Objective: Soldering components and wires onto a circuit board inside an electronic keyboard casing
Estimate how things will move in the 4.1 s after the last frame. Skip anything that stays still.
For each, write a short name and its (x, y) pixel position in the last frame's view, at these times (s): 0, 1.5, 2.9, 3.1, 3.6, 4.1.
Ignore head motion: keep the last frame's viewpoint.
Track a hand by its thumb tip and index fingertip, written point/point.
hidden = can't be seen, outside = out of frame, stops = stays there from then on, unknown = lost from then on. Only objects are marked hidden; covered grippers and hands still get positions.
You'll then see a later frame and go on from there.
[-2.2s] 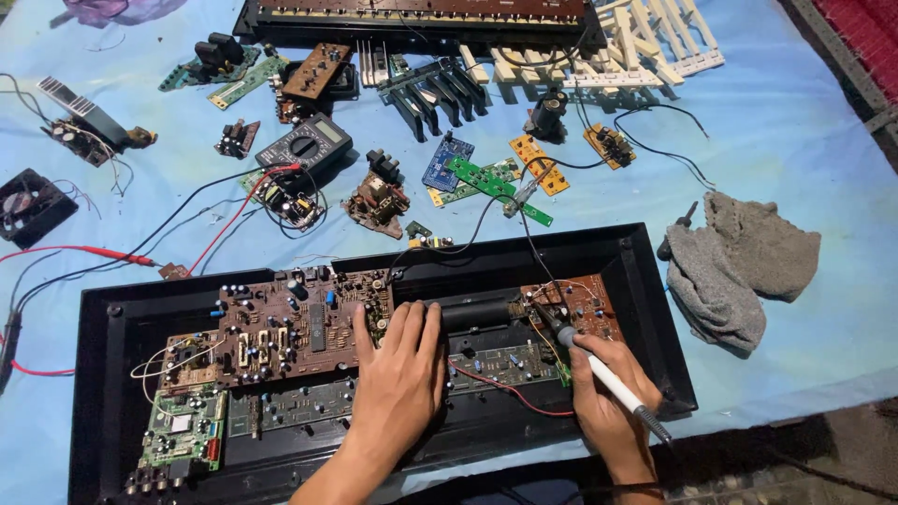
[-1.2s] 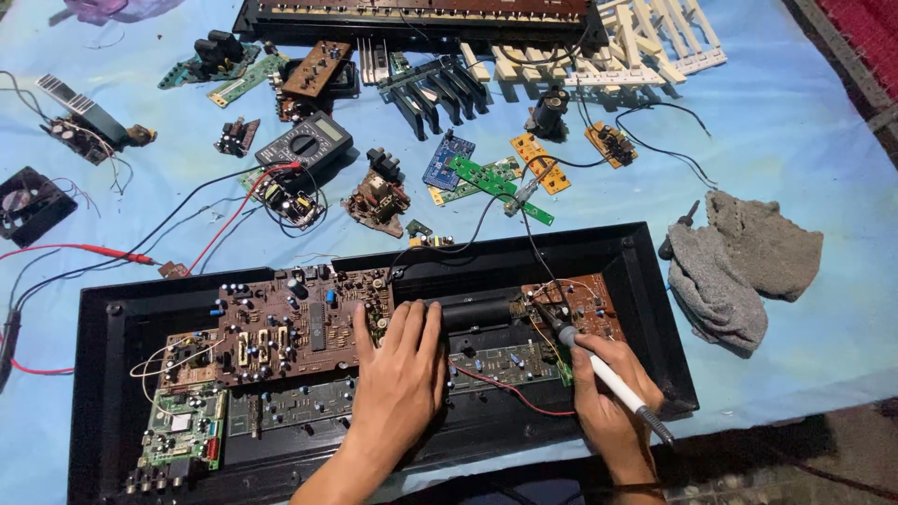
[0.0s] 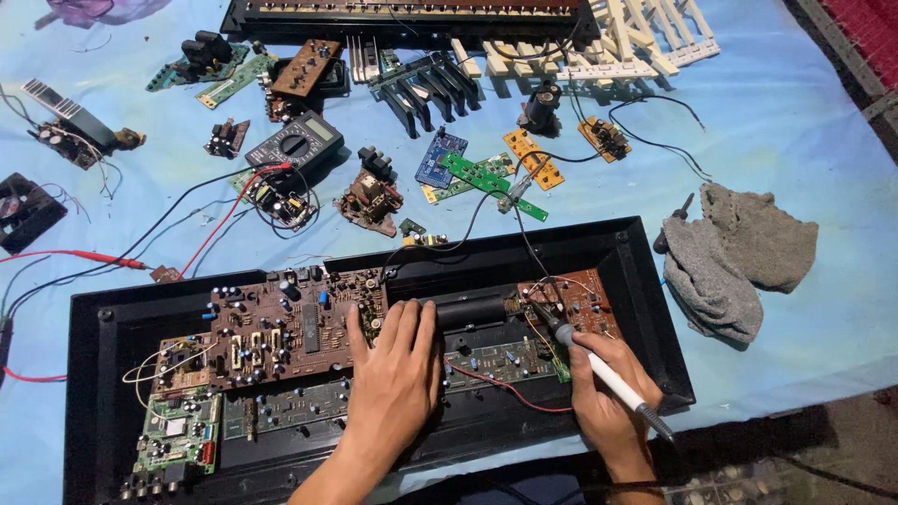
white and grey soldering iron: (598, 365) (663, 368) stops
right hand: (570, 350)/(579, 335) (648, 347)/(650, 341) stops

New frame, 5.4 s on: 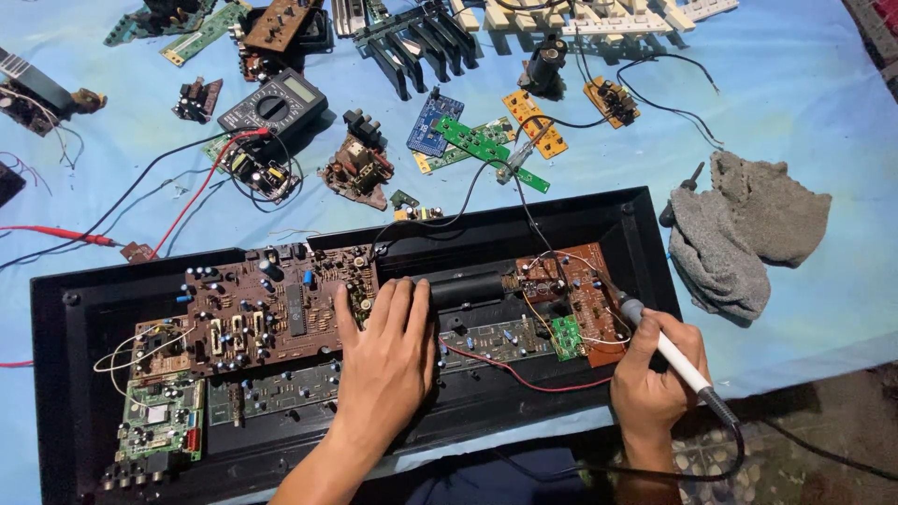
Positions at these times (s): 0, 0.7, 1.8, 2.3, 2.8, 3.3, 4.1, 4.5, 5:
left hand: (431, 334)/(418, 280) (432, 325)/(415, 280) (535, 250)/(525, 253) (537, 257)/(531, 266) (553, 244)/(536, 258) (549, 244)/(533, 260) (538, 274)/(528, 276) (480, 350)/(467, 347) (391, 388)/(390, 391)

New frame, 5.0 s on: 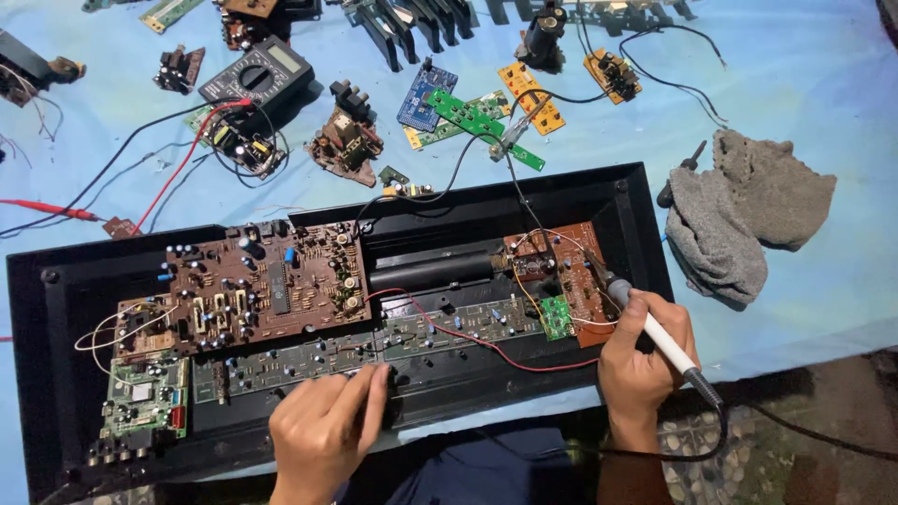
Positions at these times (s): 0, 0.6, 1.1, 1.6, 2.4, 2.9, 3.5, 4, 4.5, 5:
white and grey soldering iron: (650, 324) (646, 321) (651, 324) (649, 325) (638, 327) stops
right hand: (633, 303)/(634, 298) (630, 302)/(631, 297) (634, 301)/(634, 297) (633, 302)/(633, 298) (624, 299)/(627, 301) (618, 300)/(619, 301) (613, 299)/(616, 299) (616, 300)/(620, 300) stops

